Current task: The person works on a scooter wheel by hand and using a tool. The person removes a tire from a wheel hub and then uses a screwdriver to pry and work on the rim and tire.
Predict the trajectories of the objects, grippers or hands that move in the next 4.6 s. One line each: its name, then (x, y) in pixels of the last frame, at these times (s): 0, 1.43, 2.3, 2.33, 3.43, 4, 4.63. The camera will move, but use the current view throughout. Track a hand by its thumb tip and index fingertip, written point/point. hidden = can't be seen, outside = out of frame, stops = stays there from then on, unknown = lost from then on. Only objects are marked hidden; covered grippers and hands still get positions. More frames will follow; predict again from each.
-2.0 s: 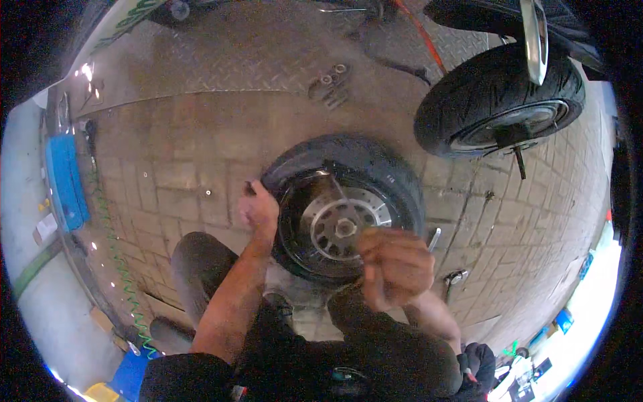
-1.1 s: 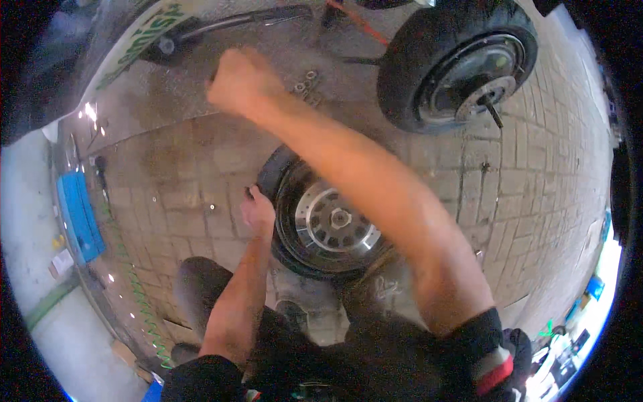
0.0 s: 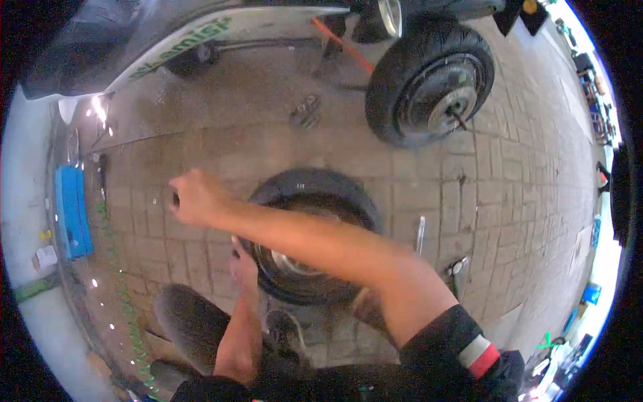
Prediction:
scooter wheel with black tire and silver brake disc: (311, 236) (326, 201) (314, 238) (313, 238) (312, 239) stops
long screwdriver with yellow and black handle: hidden hidden (333, 240) (332, 235) (327, 239) (327, 237) (322, 234)
left hand: (235, 239)/(236, 246) (246, 208)/(242, 216) (244, 207)/(238, 216) (243, 207)/(237, 215) (238, 205)/(233, 215) (235, 206)/(229, 219) (234, 205)/(228, 217)
right hand: (176, 202)/(181, 192) (243, 161)/(243, 139) (355, 264)/(359, 245) (353, 262)/(356, 243) (346, 265)/(348, 245) (341, 259)/(342, 243) (337, 255)/(339, 237)

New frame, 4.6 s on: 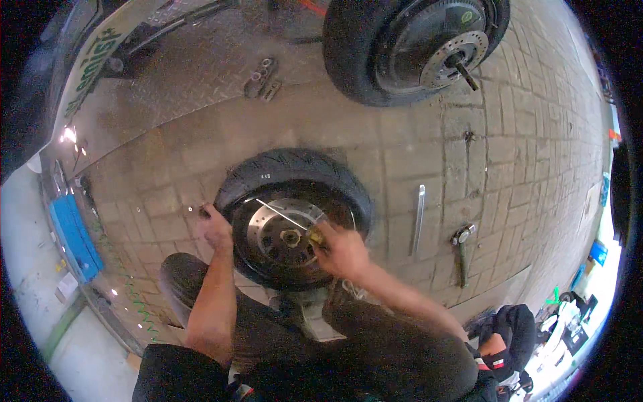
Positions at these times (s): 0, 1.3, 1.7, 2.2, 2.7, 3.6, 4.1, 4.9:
long screwdriver with yellow and black handle: (299, 226) (234, 180) (307, 210) (316, 230) (313, 228) (291, 234) (233, 212) hidden
left hand: (207, 200)/(207, 210) (225, 202)/(216, 202) (227, 200)/(222, 204) (223, 200)/(217, 204) (222, 202)/(214, 206) (216, 203)/(209, 206) (217, 201)/(211, 205) (210, 196)/(205, 199)
right hand: (319, 248)/(320, 226) (197, 141)/(210, 158) (317, 198)/(315, 189) (332, 260)/(321, 239) (334, 257)/(322, 237) (298, 274)/(291, 256) (215, 228)/(233, 238) (158, 153)/(168, 138)

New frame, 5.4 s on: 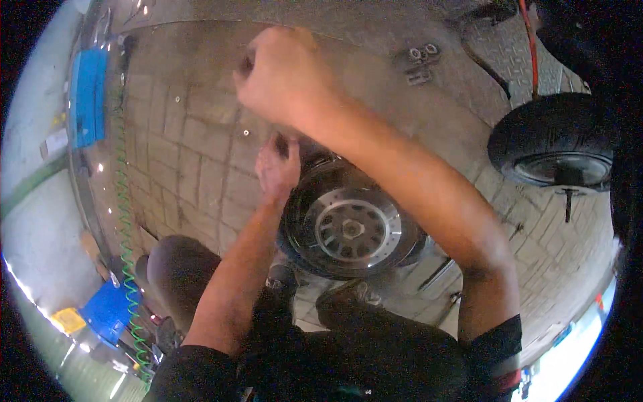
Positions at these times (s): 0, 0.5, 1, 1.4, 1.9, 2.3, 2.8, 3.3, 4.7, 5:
scooter wheel with black tire and silver brake disc: (354, 213) (352, 209) (347, 239) (339, 238) (330, 222) (344, 251) (350, 261) (364, 248) (372, 209) (381, 204)
long screwdriver with yellow and black handle: hidden (308, 143) hidden hidden hidden hidden (383, 285) (383, 285) (394, 191) (364, 159)
left hand: (293, 139)/(275, 134) (295, 153)/(282, 151) (297, 200)/(300, 174) (309, 209)/(308, 179) (305, 225)/(292, 170) (321, 233)/(306, 170) (322, 257)/(299, 194) (311, 260)/(295, 198) (317, 129)/(307, 122) (308, 130)/(299, 125)
right hand: (244, 73)/(261, 67) (241, 73)/(262, 71) (238, 180)/(261, 168) (212, 162)/(238, 158) (316, 276)/(326, 248) (313, 247)/(300, 198) (339, 239)/(331, 205) (355, 213)/(349, 162) (390, 188)/(406, 193) (360, 169)/(376, 170)

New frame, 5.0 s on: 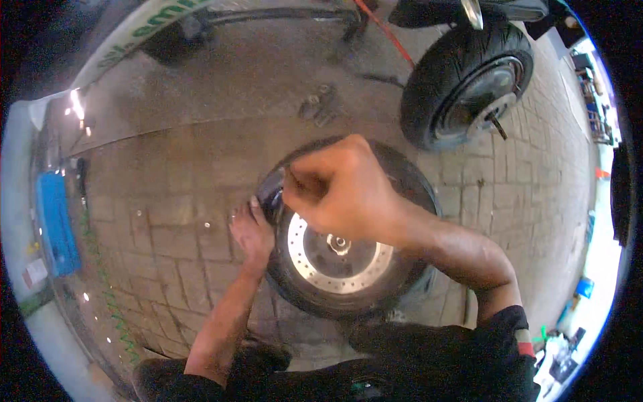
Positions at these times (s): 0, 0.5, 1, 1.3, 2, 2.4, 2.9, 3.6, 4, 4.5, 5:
scooter wheel with black tire and silver brake disc: (347, 236) (338, 246) (327, 250) (327, 252) (326, 251) (328, 250) (333, 250) (330, 248) (325, 246) (316, 240) (324, 246)
long screwdriver with yellow and black handle: (296, 189) (342, 236) (338, 232) (350, 128) (324, 201) (317, 224) (453, 282) (338, 262) (331, 261) (335, 257) (350, 248)
left hand: (257, 203)/(249, 203) (280, 195)/(265, 188) (280, 190)/(266, 183) (276, 179)/(264, 178) (277, 179)/(263, 177) (276, 180)/(264, 178) (276, 178)/(265, 175) (270, 177)/(258, 177) (267, 174)/(256, 174) (262, 168)/(246, 169) (265, 173)/(252, 173)
right hand: (295, 196)/(308, 192) (374, 232)/(375, 242) (357, 226)/(364, 241) (335, 124)/(344, 135) (334, 217)/(342, 210) (330, 264)/(341, 254) (462, 348)/(475, 333) (330, 298)/(350, 295) (321, 293)/(341, 289) (331, 285)/(351, 276) (353, 296)/(349, 296)

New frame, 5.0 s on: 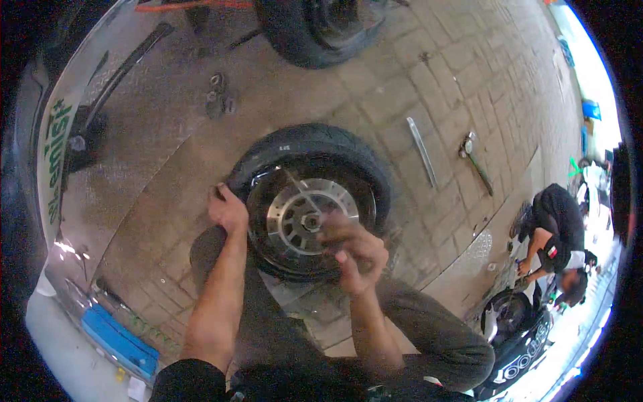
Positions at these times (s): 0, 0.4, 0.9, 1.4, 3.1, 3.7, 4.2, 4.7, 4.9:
long screwdriver with yellow and black handle: (314, 204) (318, 188) (214, 94) (264, 134) (321, 213) (350, 201) (372, 102) (375, 120) (374, 124)
right hand: (336, 250)/(335, 250) (325, 180)/(329, 208) (177, 95)/(194, 91) (200, 78)/(217, 77) (322, 249)/(338, 231) (399, 235)/(376, 247) (390, 33)/(396, 44) (413, 68)/(420, 79) (416, 79)/(419, 91)

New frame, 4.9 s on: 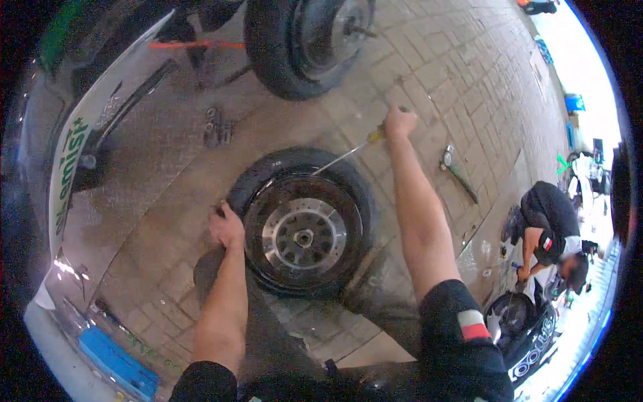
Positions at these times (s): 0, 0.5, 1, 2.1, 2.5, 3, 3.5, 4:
scooter wheel with black tire and silver brake disc: (301, 224) (304, 224) (305, 224) (301, 225) (302, 224) (311, 244) (313, 251) (290, 264)
long screwdriver with yellow and black handle: (358, 148) (360, 151) (452, 152) (405, 156) stops
left hand: (224, 202)/(213, 209) (224, 203)/(212, 209) (227, 201)/(217, 209) (227, 200)/(215, 209) (221, 199)/(215, 208) (229, 198)/(226, 199) (199, 219)/(191, 205) (186, 291)/(200, 267)
right hand: (392, 101)/(396, 113) (386, 106)/(395, 114) (481, 106)/(482, 116) (313, 133)/(321, 138) (329, 149)/(338, 156) (348, 207)/(374, 181) (373, 272)/(389, 224) (330, 320)/(316, 320)

